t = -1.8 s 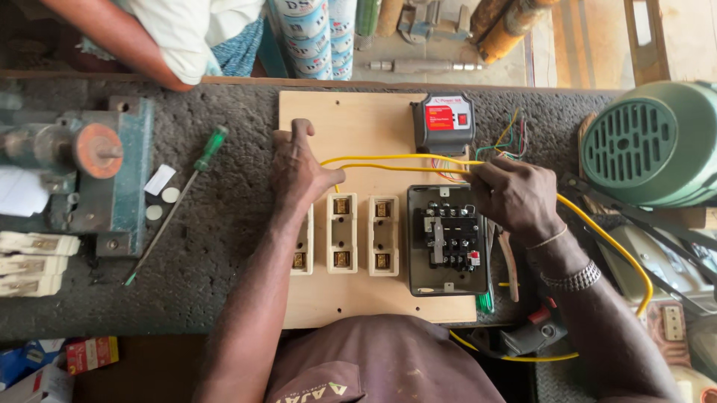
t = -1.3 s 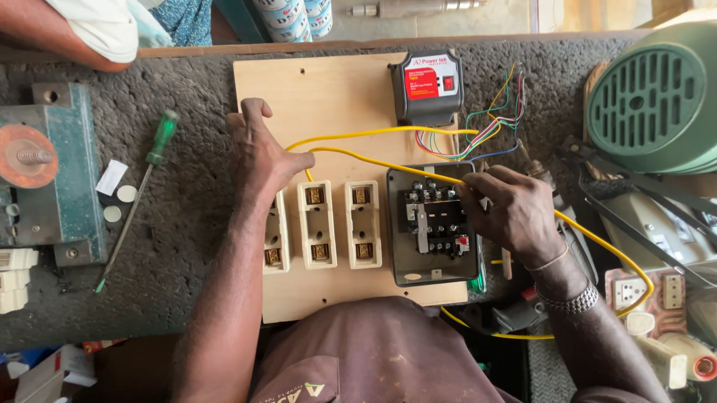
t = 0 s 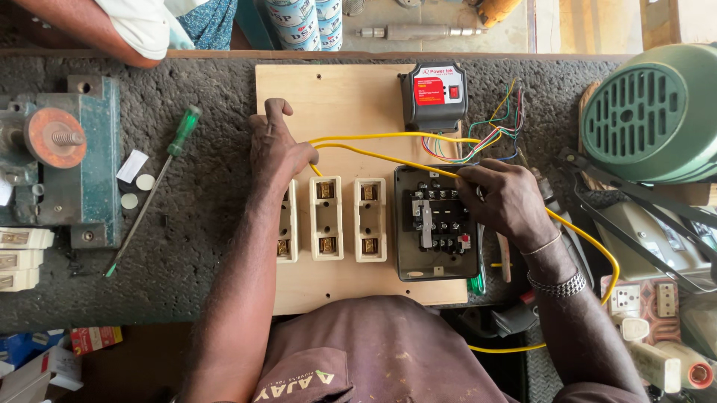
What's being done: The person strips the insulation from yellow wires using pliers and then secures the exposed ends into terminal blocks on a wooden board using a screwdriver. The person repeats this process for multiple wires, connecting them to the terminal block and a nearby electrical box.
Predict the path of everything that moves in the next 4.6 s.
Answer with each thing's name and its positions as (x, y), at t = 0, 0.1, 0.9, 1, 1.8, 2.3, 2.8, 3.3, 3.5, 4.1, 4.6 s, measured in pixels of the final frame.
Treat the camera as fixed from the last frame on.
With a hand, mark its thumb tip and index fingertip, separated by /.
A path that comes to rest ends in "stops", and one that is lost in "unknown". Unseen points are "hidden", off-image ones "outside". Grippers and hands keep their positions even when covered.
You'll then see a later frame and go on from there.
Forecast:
long yellow wire: (569, 225) (570, 225) (571, 235) (578, 238) (580, 265) (561, 254) (570, 216) (590, 213) (591, 211) (586, 190) (588, 187)
pliers with pink handle: (503, 249) (503, 249) (503, 249) (503, 249) (503, 249) (489, 212) (499, 200) (565, 253) (519, 276) (534, 200) (507, 170)
left hand: (311, 161)/(283, 108) (311, 161)/(285, 108) (316, 161)/(294, 102) (340, 160)/(331, 104) (463, 172)/(469, 159) (466, 162)/(466, 152) (476, 149)/(475, 141) (491, 137)/(487, 131) (487, 136)/(483, 129) (486, 143)/(478, 138) (486, 148)/(480, 143)
right hand: (459, 182)/(461, 176) (460, 183)/(461, 176) (466, 187)/(463, 175) (474, 186)/(471, 174) (496, 234)/(515, 208) (483, 249)/(492, 248) (520, 237)/(527, 226) (544, 315)/(531, 262) (516, 342)/(521, 297) (507, 278)/(499, 239) (503, 250)/(500, 200)

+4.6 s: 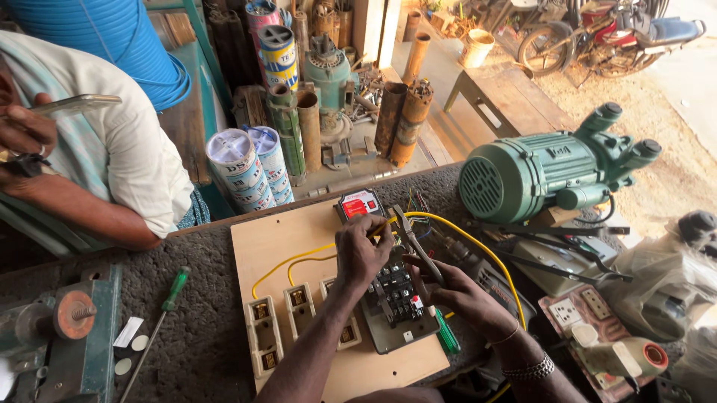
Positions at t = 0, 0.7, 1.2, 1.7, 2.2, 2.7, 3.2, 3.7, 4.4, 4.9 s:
long yellow wire: (459, 231) (458, 232) (460, 234) (466, 235) (470, 216) (480, 220) (502, 232) (505, 232) (476, 214) (465, 200)
pliers with pink handle: (410, 237) (410, 235) (411, 232) (408, 230) (403, 228) (407, 228) (413, 222) (407, 220) (403, 223) (401, 213)
left hand: (388, 226)/(382, 224) (387, 229)/(382, 225) (387, 230)/(382, 226) (384, 229)/(378, 226) (382, 230)/(377, 228) (385, 231)/(380, 219) (467, 221)/(453, 231) (459, 220)/(454, 224) (431, 251)/(419, 256) (461, 235)/(419, 225)
right hand: (427, 294)/(414, 260) (425, 293)/(402, 260) (428, 292)/(407, 264) (425, 268)/(411, 255) (414, 259)/(406, 277) (413, 258)/(414, 275) (446, 255)/(439, 250) (421, 269)/(427, 259) (414, 273)/(418, 270) (425, 241)/(414, 239)

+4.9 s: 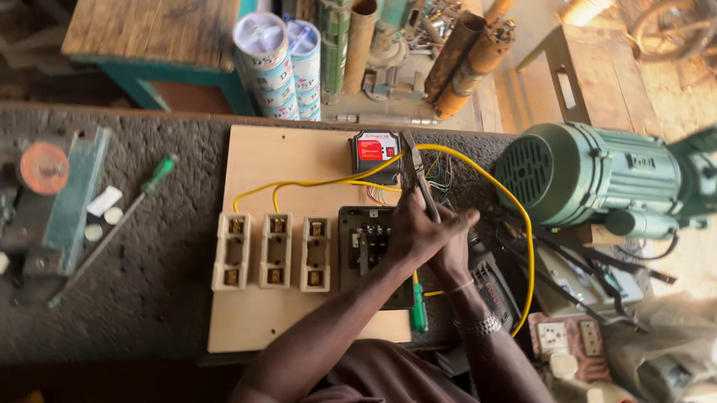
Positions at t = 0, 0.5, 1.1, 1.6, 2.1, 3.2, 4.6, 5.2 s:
long yellow wire: (493, 180) (565, 225) (536, 241) (529, 247) (515, 246) (56, 369) (128, 292) (115, 289)
pliers with pink handle: (418, 174) (436, 157) (621, 278) (626, 311) (604, 311) (375, 255) (316, 290) (314, 281)
left hand: (472, 217)/(431, 192) (463, 184)/(438, 174) (506, 195)/(486, 191) (501, 192)/(498, 187) (500, 179)/(499, 171) (152, 220)/(158, 211) (247, 298)/(247, 286) (233, 303)/(225, 298)
right hand: (433, 211)/(423, 205) (438, 193)/(427, 201) (542, 291)/(541, 285) (546, 326)/(542, 318) (536, 326)/(526, 322) (336, 333)/(335, 326) (323, 305)/(307, 291) (311, 307)/(297, 285)

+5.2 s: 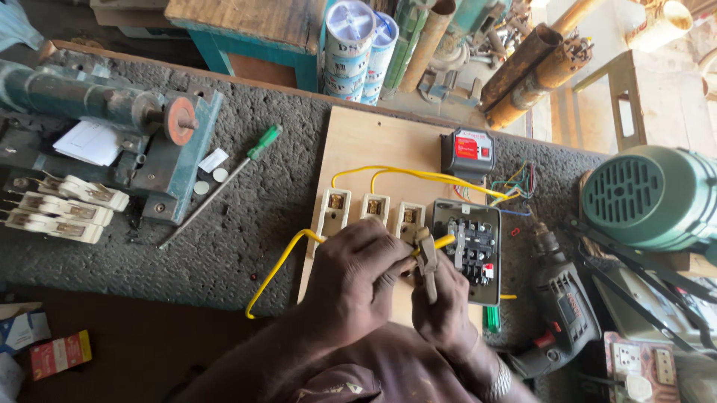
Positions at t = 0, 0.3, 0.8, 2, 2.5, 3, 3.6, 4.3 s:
long yellow wire: (305, 233) (276, 232) (318, 250) (311, 236) (265, 232) (314, 241) (326, 250) (350, 259)
pliers with pink handle: (427, 257) (421, 243) (436, 275) (427, 268) (412, 244) (428, 266) (450, 236) (504, 252)
left hand: (403, 261)/(402, 255) (387, 258)/(394, 245) (415, 287)/(415, 277) (406, 279)/(410, 272) (384, 256)/(388, 249) (405, 274)/(405, 263) (430, 235)/(414, 233) (495, 250)/(491, 243)
right hand: (421, 282)/(412, 259) (423, 307)/(405, 270) (429, 251)/(438, 235) (422, 258)/(432, 229) (423, 318)/(398, 273) (426, 261)/(422, 238) (440, 261)/(435, 253) (472, 286)/(476, 261)

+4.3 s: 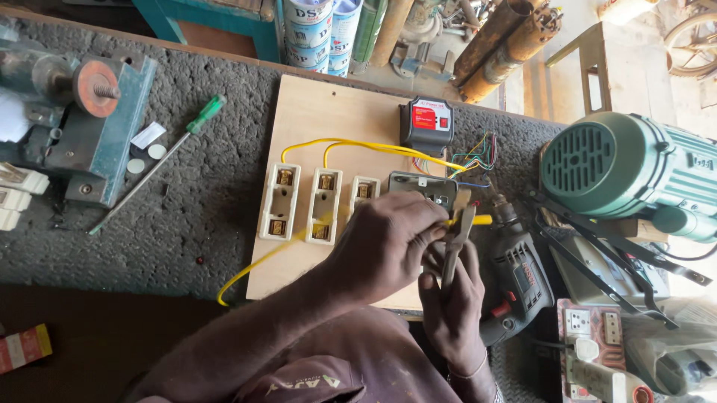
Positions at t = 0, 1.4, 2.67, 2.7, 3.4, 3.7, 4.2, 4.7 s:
long yellow wire: (289, 244) (308, 253) (321, 324) (322, 323) (179, 281) (149, 247) (179, 242) (200, 229)
pliers with pink handle: (457, 233) (447, 235) (434, 316) (434, 318) (564, 278) (578, 247) (548, 232) (354, 278)
left hand: (442, 231)/(439, 223) (432, 254)/(402, 246) (340, 388)/(331, 390) (334, 379)/(327, 384) (133, 156)/(179, 173) (127, 157)/(195, 138) (190, 118)/(251, 115) (255, 67)/(314, 54)
right hand: (424, 269)/(429, 243) (431, 289)/(484, 244) outside outside (558, 272)/(552, 257) (525, 299)/(537, 260) (512, 308)/(508, 272) (437, 345)/(362, 330)

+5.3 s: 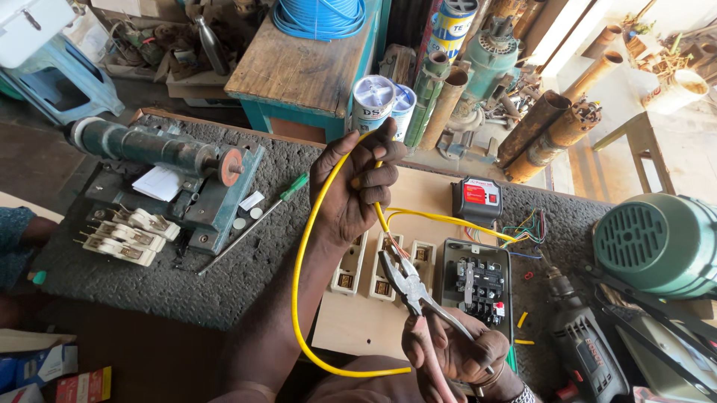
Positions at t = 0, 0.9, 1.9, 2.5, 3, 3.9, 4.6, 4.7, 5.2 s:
long yellow wire: (301, 246) (301, 229) (309, 225) (319, 229) (308, 226) (313, 234) (309, 230) (310, 230) (338, 227)
pliers with pink handle: (412, 291) (417, 282) (405, 275) (415, 278) (409, 269) (412, 271) (409, 268) (409, 267) (416, 260)
left hand: (353, 135)/(393, 127) (328, 125)/(364, 112) (331, 120)/(364, 105) (341, 117)/(372, 110) (337, 126)/(362, 113) (342, 132)/(367, 117) (342, 127)/(366, 111) (343, 128)/(367, 112) (346, 120)/(365, 110)
right hand: (487, 354)/(412, 331) (479, 357)/(420, 327) (465, 354)/(421, 333) (443, 359)/(416, 313) (467, 350)/(424, 327) (464, 353)/(428, 328) (466, 344)/(416, 324) (462, 345)/(416, 320) (426, 346)/(414, 314)

